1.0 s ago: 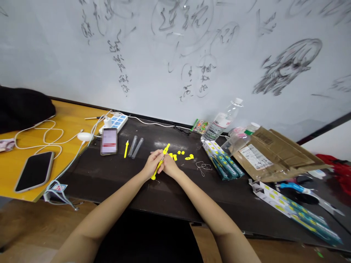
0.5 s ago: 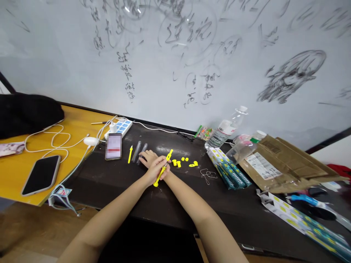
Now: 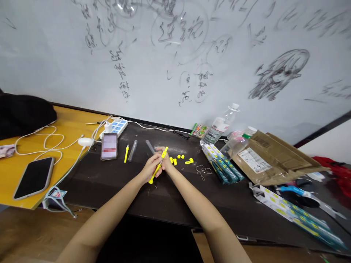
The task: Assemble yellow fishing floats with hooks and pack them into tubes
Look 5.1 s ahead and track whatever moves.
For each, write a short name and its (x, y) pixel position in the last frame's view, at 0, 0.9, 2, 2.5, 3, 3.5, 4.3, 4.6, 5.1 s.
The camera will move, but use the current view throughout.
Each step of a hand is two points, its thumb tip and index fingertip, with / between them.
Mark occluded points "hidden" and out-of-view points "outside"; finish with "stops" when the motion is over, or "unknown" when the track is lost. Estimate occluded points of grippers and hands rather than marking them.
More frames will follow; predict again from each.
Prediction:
yellow float stem assembly: (159, 166) (162, 169) (164, 168) (169, 167) (180, 160) (182, 159) (182, 156) stops
clear plastic tube: (151, 148) (185, 148) (182, 150) (180, 148) (197, 144) (198, 143) (194, 146) (189, 148) (188, 148)
left hand: (163, 157)/(165, 159) (169, 164)/(167, 166) (168, 166)/(165, 153) (170, 168)/(168, 154) (172, 167)/(175, 170) (173, 174)/(174, 178) (172, 167)/(171, 174) stops
right hand: (158, 153)/(160, 149) (175, 159)/(176, 153) (169, 163)/(168, 158) (168, 166)/(169, 161) (183, 156)/(183, 152) (184, 155)/(184, 152) (180, 158)/(179, 155) (173, 164)/(173, 160) (172, 164)/(172, 161)

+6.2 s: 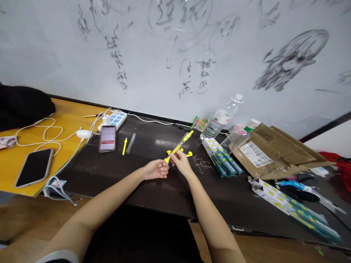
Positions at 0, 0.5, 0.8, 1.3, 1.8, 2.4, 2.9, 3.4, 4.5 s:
yellow float stem assembly: (179, 147) (177, 147) (174, 146) (176, 150) (175, 153) (162, 147) (164, 150) (163, 150) (159, 145)
clear plastic tube: (184, 140) (181, 140) (177, 139) (181, 147) (182, 153) (169, 145) (172, 150) (171, 151) (165, 144)
left hand: (167, 162)/(162, 165) (166, 163)/(162, 166) (166, 160)/(164, 167) (162, 152)/(169, 161) (162, 152)/(163, 159) (150, 145)/(148, 153) (152, 147)/(149, 154) (151, 146)/(148, 153) (147, 144)/(145, 151)
right hand: (170, 154)/(171, 157) (168, 154)/(170, 158) (167, 154)/(170, 159) (163, 156)/(165, 159) (160, 158)/(162, 162) (202, 150)/(200, 150) (183, 153)/(180, 150) (184, 151)/(182, 151) (183, 163)/(179, 161)

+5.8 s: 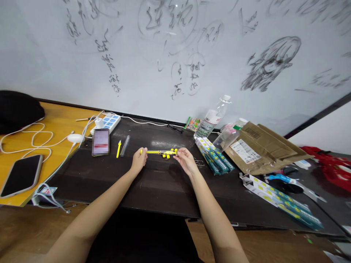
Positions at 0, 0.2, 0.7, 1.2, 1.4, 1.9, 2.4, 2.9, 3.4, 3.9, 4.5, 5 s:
yellow plastic end cap: (168, 156) (168, 156) (168, 156) (168, 156) (168, 156) (168, 156) (168, 156) (168, 155) (178, 150) (176, 150) (173, 151) (174, 153)
right hand: (178, 153)/(180, 152) (177, 153)/(179, 152) (175, 154)/(177, 153) (175, 155)/(176, 154) (174, 155)/(175, 155) (175, 154)/(176, 154) (181, 150)/(180, 151) (170, 153)/(170, 149) (179, 149)/(182, 150) (177, 150)/(181, 151) stops

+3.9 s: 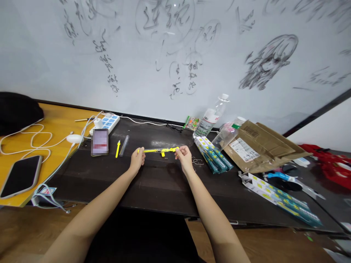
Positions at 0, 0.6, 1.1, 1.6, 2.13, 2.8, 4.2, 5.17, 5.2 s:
yellow plastic end cap: (175, 149) (172, 150) (172, 152) (174, 151) (174, 150) (176, 154) (172, 152) (167, 141) (167, 141)
left hand: (145, 148)/(142, 154) (146, 149)/(143, 154) (146, 148)/(143, 155) (150, 149)/(147, 158) (149, 148)/(145, 157) (152, 150)/(148, 157) (154, 152)/(150, 154) (147, 147)/(143, 151) (147, 147)/(143, 151)
right hand: (176, 149)/(180, 151) (173, 151)/(178, 153) (175, 150)/(178, 151) (176, 150)/(177, 149) (177, 150)/(178, 148) (178, 149)/(176, 152) (177, 151)/(172, 148) (182, 151)/(180, 149) (183, 151)/(181, 149)

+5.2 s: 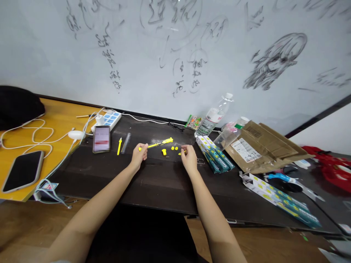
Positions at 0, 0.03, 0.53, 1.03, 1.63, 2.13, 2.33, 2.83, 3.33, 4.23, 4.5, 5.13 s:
yellow float stem assembly: (155, 145) (155, 145) (159, 149) (161, 149) stops
clear plastic tube: (162, 142) (162, 142) (167, 147) (168, 148) (168, 149) (168, 150) stops
yellow plastic end cap: (170, 140) (170, 140) (174, 147) (176, 147) (176, 148) (177, 151) stops
left hand: (149, 145)/(145, 149) (149, 144)/(145, 149) (152, 147)/(148, 151) (153, 147)/(147, 151) (153, 147)/(148, 151) stops
right hand: (183, 150)/(182, 148) (185, 150)/(183, 148) (178, 148)/(177, 148) (180, 148)/(180, 147) (180, 148)/(180, 150) (182, 147)/(180, 152) stops

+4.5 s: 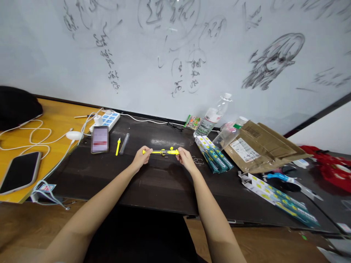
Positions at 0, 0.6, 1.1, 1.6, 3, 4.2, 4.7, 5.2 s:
clear plastic tube: (168, 152) (168, 152) (167, 151) (167, 151) (168, 151) (161, 153) stops
yellow plastic end cap: (176, 152) (176, 152) (175, 151) (174, 151) (177, 150) (164, 148) stops
left hand: (153, 149)/(148, 153) (154, 149)/(148, 153) (153, 149)/(148, 153) (153, 149)/(148, 153) (154, 150)/(149, 152) (162, 162)/(161, 147) stops
right hand: (179, 149)/(180, 156) (179, 148)/(180, 154) (176, 152)/(178, 151) (177, 152)/(178, 151) (177, 151)/(179, 150) (163, 153)/(163, 147) (165, 147)/(162, 146) (164, 147)/(165, 149)

